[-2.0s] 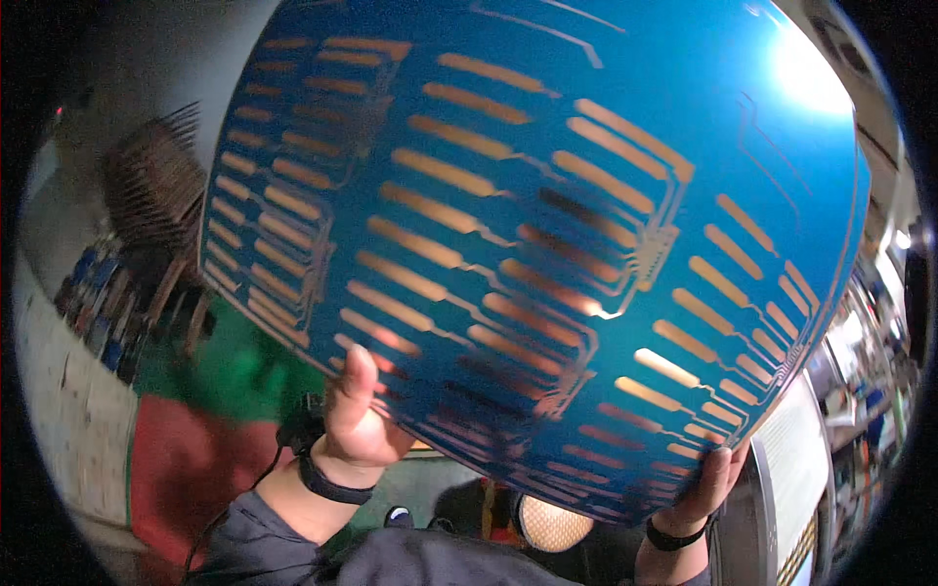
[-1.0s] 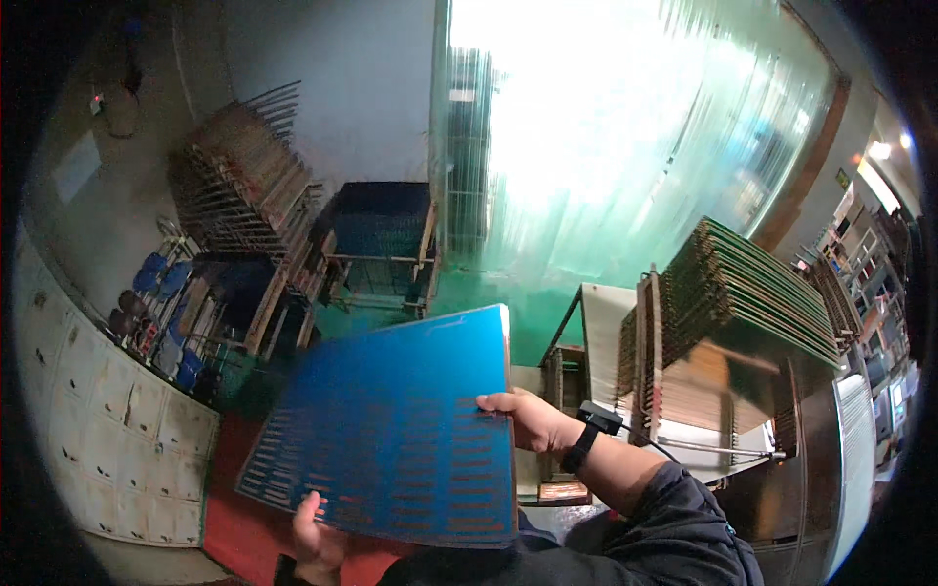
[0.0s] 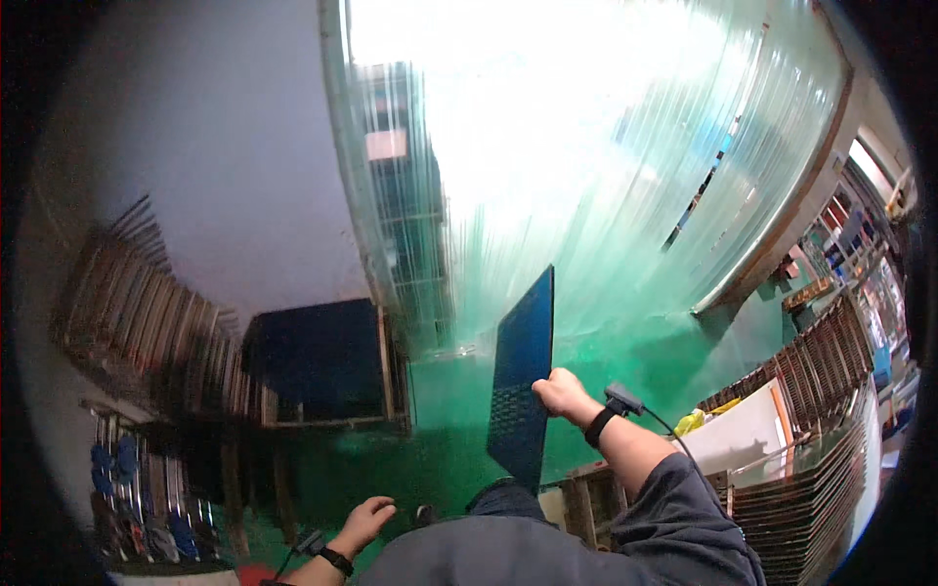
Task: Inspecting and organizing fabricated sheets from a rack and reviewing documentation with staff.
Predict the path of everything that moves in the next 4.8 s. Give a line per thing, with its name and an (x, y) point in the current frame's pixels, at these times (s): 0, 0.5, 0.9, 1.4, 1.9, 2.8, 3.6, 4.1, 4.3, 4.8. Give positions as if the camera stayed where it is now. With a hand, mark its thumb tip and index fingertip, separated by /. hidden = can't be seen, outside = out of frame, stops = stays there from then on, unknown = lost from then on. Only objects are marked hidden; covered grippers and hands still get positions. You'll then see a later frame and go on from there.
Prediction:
blue circuit board panel: (522, 381) (545, 288) (583, 251) hidden hidden (487, 124) (423, 105) (394, 96) (386, 93) (364, 86)
left hand: (392, 509)/(390, 502) (514, 319)/(515, 310) (504, 230)/(502, 230) (477, 193)/(469, 195) (473, 181)/(466, 188) (438, 146)/(434, 154) (378, 114)/(374, 119) (360, 112)/(358, 117) (342, 108)/(339, 113) (326, 97)/(323, 102)
right hand: (539, 387)/(544, 398) (557, 280)/(563, 291) (603, 244)/(609, 254) (658, 244)/(661, 251) (625, 201)/(627, 206) (504, 120)/(505, 123) (439, 99)/(440, 101) (406, 89)/(409, 91) (397, 86)/(400, 87) (372, 80)/(375, 82)

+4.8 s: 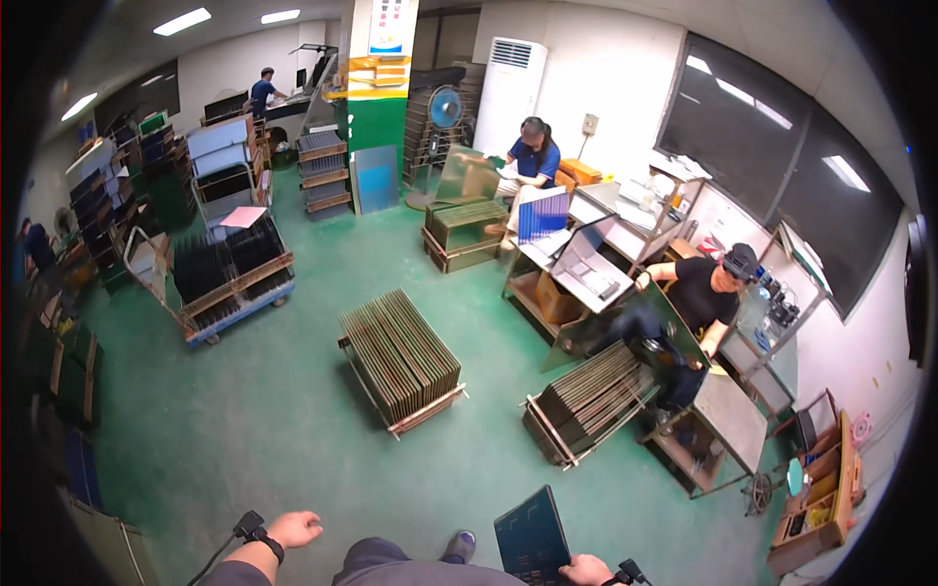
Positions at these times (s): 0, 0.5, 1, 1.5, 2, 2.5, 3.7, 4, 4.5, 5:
blue circuit board panel: (533, 545) (555, 353) (519, 259) (500, 240) (490, 238) (490, 247) (494, 254) stops
left hand: (320, 526)/(315, 517) (375, 454)/(366, 452) (394, 366)/(389, 368) (437, 309)/(430, 317) (418, 308)/(416, 318) (404, 230)/(400, 240) (412, 231)/(408, 241) (417, 228)/(412, 239) (418, 227)/(414, 236) (431, 224)/(429, 229)
right hand: (562, 569)/(572, 567) (581, 365)/(590, 365) (529, 254)/(534, 259) (504, 242)/(509, 249) (498, 241)/(499, 249) (497, 257)/(498, 264) (496, 270)/(503, 279) (494, 274)/(504, 281) (469, 256)/(468, 263) (550, 202)/(548, 207)

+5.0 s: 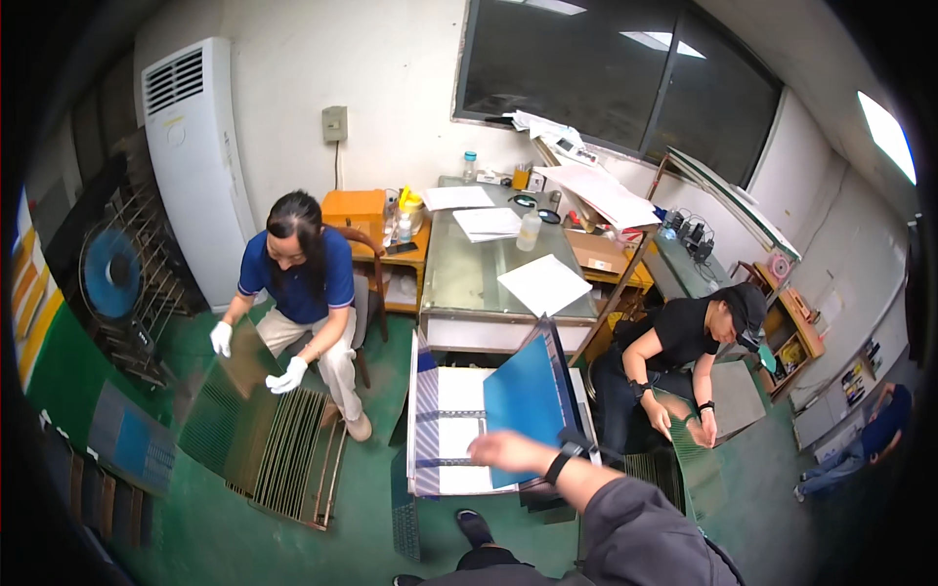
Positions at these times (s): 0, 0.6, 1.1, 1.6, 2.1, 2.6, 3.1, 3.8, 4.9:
stack of pink and white forms in plastic sleeves: (598, 193) (607, 197) (496, 353) (509, 362) (505, 371) (501, 374) (511, 367) (514, 356) (516, 353)
left hand: outside (440, 530)/(434, 526) (469, 363)/(462, 355) (473, 423)/(463, 406) (463, 436)/(461, 429) (457, 443)/(456, 437) (449, 441)/(451, 433) (438, 439)/(435, 428) (445, 441)/(438, 427)
right hand: (476, 452)/(474, 455) (609, 226)/(603, 227) (539, 400)/(519, 396) (543, 359)/(527, 347) (542, 355)/(526, 341) (544, 360)/(543, 356) (555, 352)/(557, 348) (584, 322)/(587, 323) (596, 317)/(596, 318)

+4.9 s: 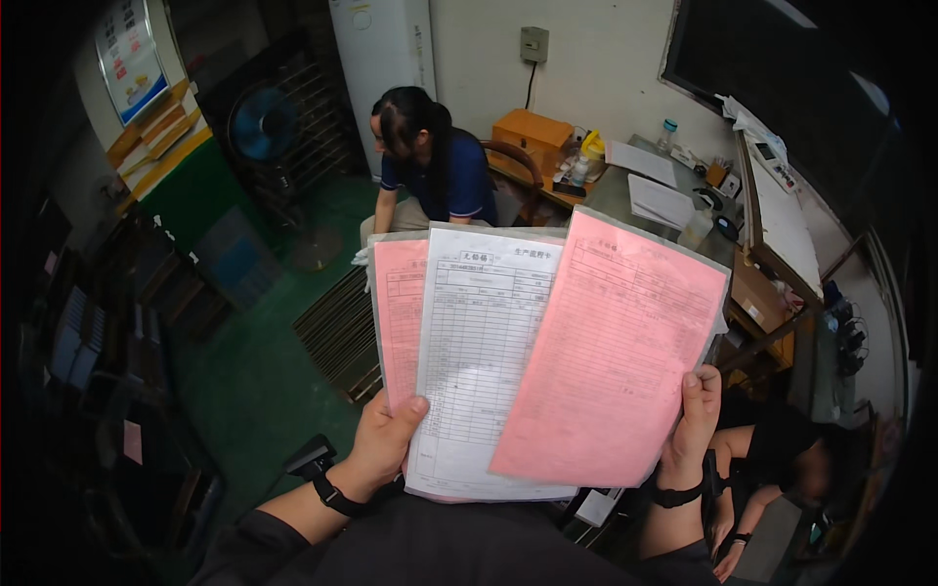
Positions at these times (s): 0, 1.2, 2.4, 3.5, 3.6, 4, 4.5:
stack of pink and white forms in plastic sleeves: (542, 359) (524, 354) (540, 347) (526, 343) stops
left hand: (421, 398)/(434, 381) (422, 397)/(429, 377) (413, 392)/(419, 368) (408, 384)/(418, 363) (407, 384)/(418, 362) (400, 383)/(414, 361) (396, 382)/(411, 364)
right hand: (691, 374)/(691, 375) (669, 370)/(666, 364) (717, 367)/(714, 361) (706, 360)/(701, 355) (703, 362)/(699, 356) stops

